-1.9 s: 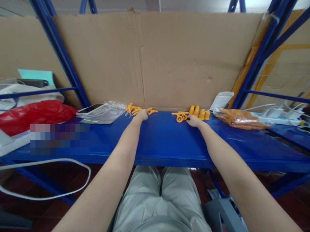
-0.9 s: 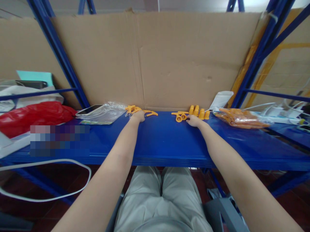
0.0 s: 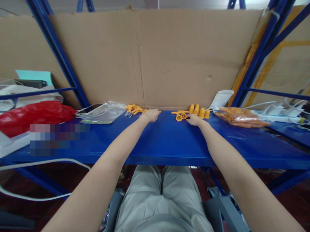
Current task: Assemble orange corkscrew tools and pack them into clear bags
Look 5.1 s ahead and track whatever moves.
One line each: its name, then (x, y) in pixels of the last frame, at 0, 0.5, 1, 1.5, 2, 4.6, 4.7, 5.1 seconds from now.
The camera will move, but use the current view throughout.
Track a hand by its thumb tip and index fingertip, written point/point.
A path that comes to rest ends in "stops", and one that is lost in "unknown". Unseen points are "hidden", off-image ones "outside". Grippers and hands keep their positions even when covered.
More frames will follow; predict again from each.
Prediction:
orange T-handle corkscrew: (155, 112) (155, 114) (155, 117) (161, 118) stops
orange plastic corkscrew sleeve: (207, 114) (207, 114) (207, 114) (207, 114) (207, 114) hidden hidden (194, 115)
left hand: (156, 116)/(158, 116) (163, 118)/(165, 118) (165, 119)/(171, 116) (162, 120)/(163, 117) (162, 120)/(163, 117) (157, 118)/(156, 117) stops
right hand: (185, 120)/(182, 118) (186, 120)/(182, 119) (184, 118)/(181, 111) (184, 120)/(179, 115) (190, 115)/(186, 109) unknown

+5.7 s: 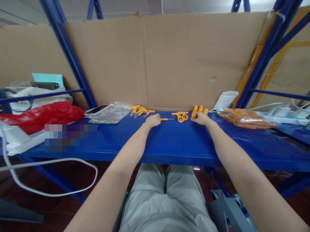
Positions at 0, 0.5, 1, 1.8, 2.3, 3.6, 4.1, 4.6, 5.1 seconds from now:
orange plastic corkscrew sleeve: (194, 116) (182, 115) (181, 115) (177, 114) (178, 115) (178, 115) (178, 115) (181, 114) (181, 115)
left hand: (158, 119)/(159, 118) (162, 120)/(162, 116) (162, 120)/(163, 116) (164, 118)/(164, 114) (165, 118)/(166, 114) (165, 118)/(165, 114) (167, 118)/(167, 114) (171, 118)/(170, 114) (171, 119)/(170, 114)
right hand: (192, 119)/(192, 117) (184, 117)/(181, 113) (184, 117)/(180, 112) (176, 112)/(179, 112) (178, 108)/(182, 118) (177, 112)/(180, 116) (179, 107)/(181, 111) (185, 107)/(183, 115) (183, 106)/(184, 115)

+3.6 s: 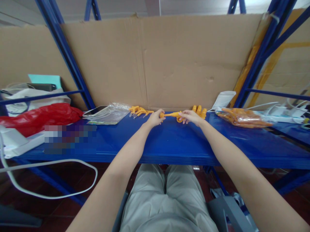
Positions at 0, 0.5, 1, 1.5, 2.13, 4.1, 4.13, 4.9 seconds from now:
right hand: (176, 112)/(179, 116) (178, 107)/(179, 111) (183, 107)/(182, 115) (182, 106)/(183, 115) (183, 105)/(183, 114) unknown

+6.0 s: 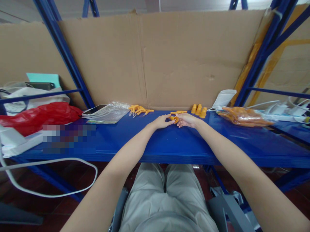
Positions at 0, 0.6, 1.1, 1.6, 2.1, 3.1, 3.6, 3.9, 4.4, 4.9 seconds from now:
orange T-handle corkscrew: (148, 111) (148, 111) (148, 111) (148, 111) (148, 111) (151, 111) (161, 116) stops
orange plastic corkscrew sleeve: (203, 113) (203, 113) (203, 113) (203, 113) (200, 113) (201, 112) (198, 115) (196, 114) (192, 111) (182, 113)
left hand: (174, 122)/(174, 117) (172, 122)/(176, 118) (174, 119)/(175, 121) (175, 124)/(177, 119) (177, 123)/(176, 119) (156, 117)/(153, 117) (160, 116)/(163, 114) (157, 118)/(159, 116) (158, 120)/(157, 119) (162, 119)/(162, 114)
right hand: (174, 114)/(172, 117) (188, 113)/(184, 113) (181, 120)/(180, 115) (187, 114)/(185, 112) (196, 117)/(197, 111) (194, 118)/(196, 112) (194, 118)/(195, 115) unknown

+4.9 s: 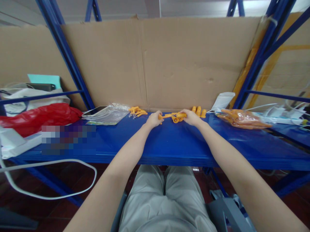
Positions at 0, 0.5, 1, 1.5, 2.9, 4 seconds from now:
orange plastic corkscrew sleeve: (182, 115) (182, 115) (176, 116) stops
right hand: (184, 118)/(178, 114) (184, 117)/(178, 114) (179, 117)/(172, 113) (176, 117)/(176, 111) (178, 110)/(181, 119) (178, 110)/(178, 118)

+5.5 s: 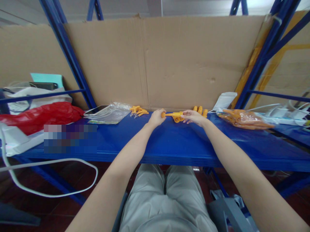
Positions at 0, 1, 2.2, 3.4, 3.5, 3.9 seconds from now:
right hand: (178, 116)/(180, 114) (178, 117)/(179, 112) (179, 111)/(179, 116) (180, 122)/(184, 124) (179, 122)/(185, 124) (176, 115)/(176, 112)

